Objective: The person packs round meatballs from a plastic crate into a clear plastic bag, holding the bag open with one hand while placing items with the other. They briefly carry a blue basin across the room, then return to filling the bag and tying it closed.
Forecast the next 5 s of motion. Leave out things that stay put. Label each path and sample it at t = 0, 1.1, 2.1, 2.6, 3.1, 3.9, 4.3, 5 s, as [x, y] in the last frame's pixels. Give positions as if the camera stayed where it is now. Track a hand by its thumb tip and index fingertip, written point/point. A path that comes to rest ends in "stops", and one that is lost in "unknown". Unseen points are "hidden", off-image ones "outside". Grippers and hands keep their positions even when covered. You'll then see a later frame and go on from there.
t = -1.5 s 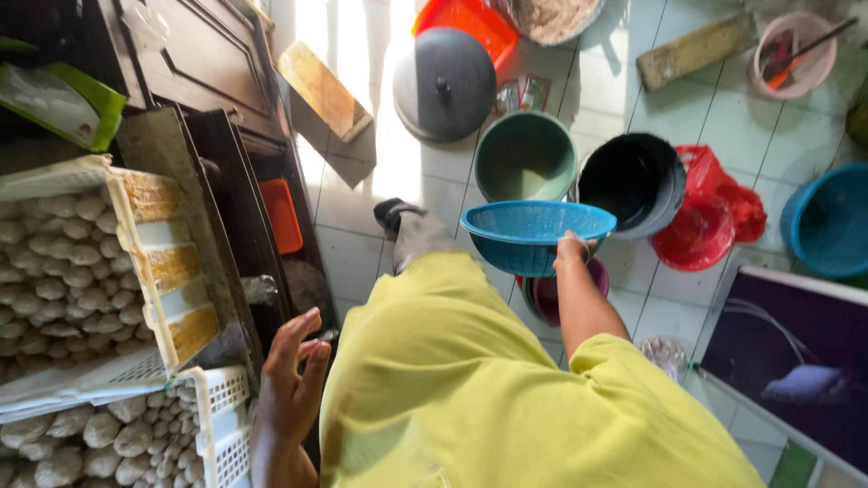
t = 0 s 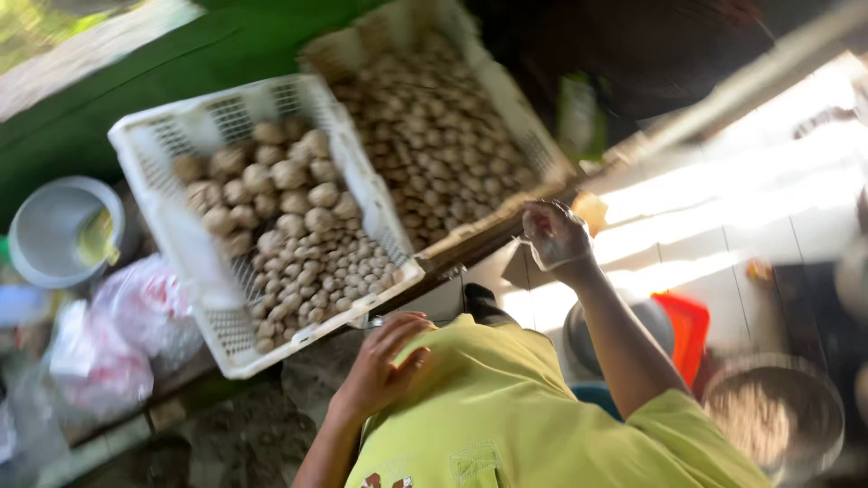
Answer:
white plastic crate of mixed-size meatballs: [269, 224] [287, 245] [312, 195] [314, 203] [310, 211] [305, 200] stops
large round meatball: hidden hidden hidden hidden hidden [308, 226] [308, 226] [283, 209]
left hand: [427, 351]/[428, 324] [291, 296]/[271, 293] [228, 305]/[192, 286] [237, 309]/[196, 292] [228, 312]/[201, 298] stops
right hand: [526, 222]/[527, 206] [449, 164]/[436, 151] [269, 299]/[265, 248] [331, 273]/[320, 240] [312, 295]/[310, 253] [308, 202]/[297, 195] [266, 216]/[250, 199] [283, 222]/[280, 200]

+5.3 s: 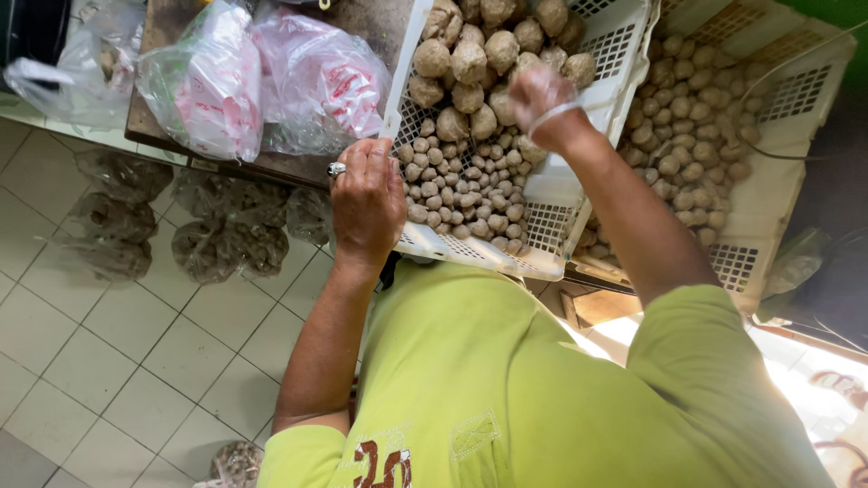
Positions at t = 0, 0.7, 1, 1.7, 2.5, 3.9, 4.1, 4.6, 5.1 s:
white plastic crate of mixed-size meatballs: [505, 115] [508, 106] [495, 95] stops
large round meatball: [507, 104] [492, 91] hidden hidden hidden hidden hidden hidden hidden
left hand: [394, 162]/[386, 138] [388, 157]/[369, 137] [390, 147]/[372, 133] [261, 138]/[251, 129] [329, 94]/[326, 78] [315, 111]/[294, 83] [333, 109]/[322, 99] [327, 111]/[329, 96] [307, 87]/[316, 89]
right hand: [519, 100]/[515, 108] [480, 96]/[482, 72] [444, 28]/outside [544, 210]/[558, 195] [547, 208]/[563, 198] [476, 172]/[484, 159] [499, 179]/[510, 165] [511, 174]/[521, 159] [501, 177]/[509, 162]

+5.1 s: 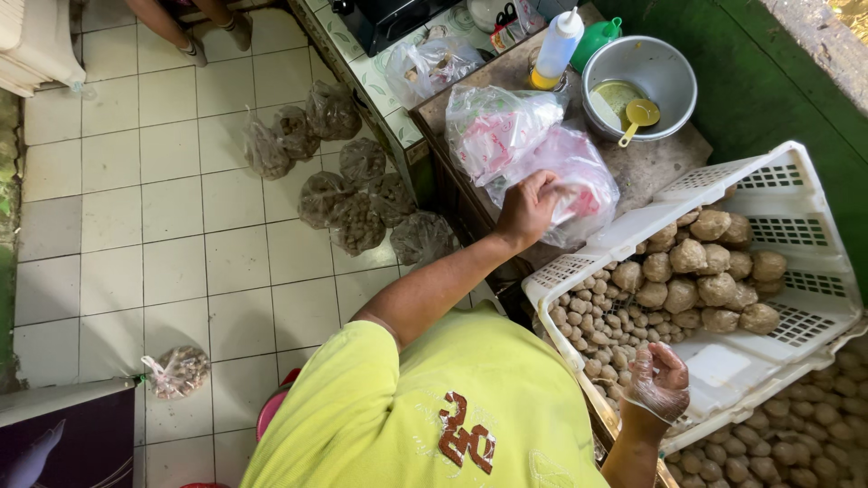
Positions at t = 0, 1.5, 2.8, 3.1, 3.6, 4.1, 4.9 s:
clear plastic bag with red print: hidden [578, 205] [581, 208] [577, 207] [579, 203] [575, 205] [594, 220]
left hand: [562, 187]/[562, 192] [571, 199]/[585, 174] [572, 211]/[565, 205] [547, 204]/[557, 205] [574, 188]/[582, 189] [572, 189]/[574, 179] [571, 220]/[586, 196]
right hand: [640, 354]/[655, 348] [575, 204]/[578, 205] [600, 203]/[613, 197] [598, 203]/[612, 197] [613, 206]/[623, 199] [589, 208]/[589, 209] [634, 188]/[621, 188]

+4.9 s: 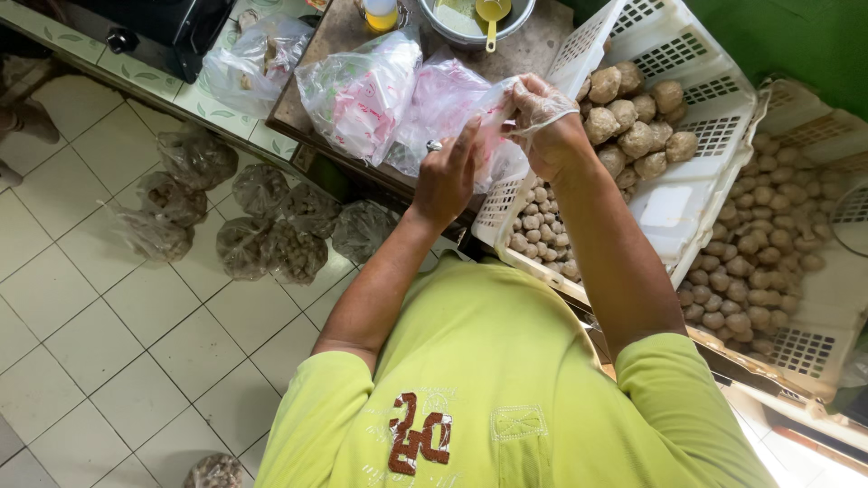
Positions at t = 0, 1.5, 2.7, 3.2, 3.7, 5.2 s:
clear plastic bag with red print: [494, 136] [614, 313] [611, 261] [585, 251] [589, 237] [594, 236]
left hand: [474, 146]/[475, 116] [611, 319]/[651, 262] [604, 246]/[610, 230] [591, 325]/[610, 282] [595, 281]/[608, 268] [557, 223]/[552, 209]
right hand: [513, 85]/[501, 91] [635, 331]/[652, 316] [666, 283]/[656, 270] [589, 289]/[603, 270] [631, 285]/[634, 259] [663, 192]/[659, 187]

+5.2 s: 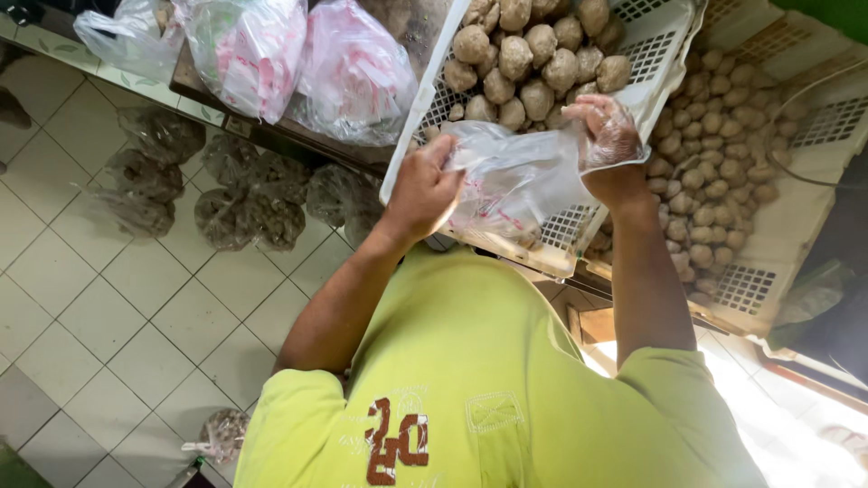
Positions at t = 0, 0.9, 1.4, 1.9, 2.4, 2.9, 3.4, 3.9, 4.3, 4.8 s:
clear plastic bag with red print: [509, 179] [478, 160] [480, 170] [481, 159] [481, 165] [477, 167] [479, 167] [508, 146] [522, 149] [514, 147]
left hand: [465, 168]/[462, 153] [467, 169]/[448, 118] [458, 175]/[464, 128] [468, 164]/[469, 123] [458, 168]/[456, 116] [457, 167]/[455, 118] [463, 165]/[461, 123] [453, 114]/[458, 86] [489, 108]/[504, 102] [454, 132]/[470, 148]
right hand: [582, 124]/[574, 118] [557, 165]/[539, 162] [519, 200]/[517, 190] [506, 201]/[501, 199] [557, 173]/[546, 162] [534, 194]/[538, 199] [520, 216]/[518, 186] [600, 102]/[588, 96] [651, 111]/[666, 104] [524, 230]/[517, 209]

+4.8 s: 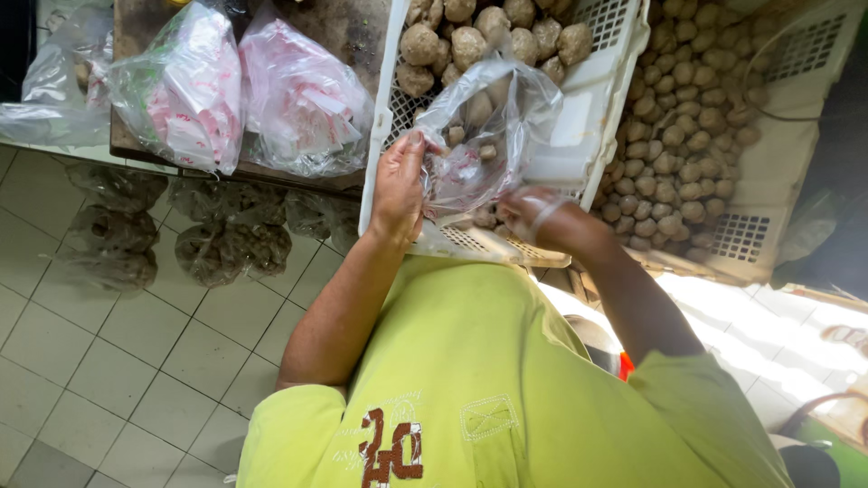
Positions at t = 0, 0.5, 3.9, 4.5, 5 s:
clear plastic bag with red print: [481, 136] [475, 135] [442, 114] [424, 131] [440, 114]
left hand: [417, 137]/[436, 151] [409, 134]/[438, 132] unknown
right hand: [508, 220]/[497, 198] [522, 207]/[508, 195] [520, 202]/[517, 177] [428, 149]/[424, 127] [480, 153]/[486, 140]

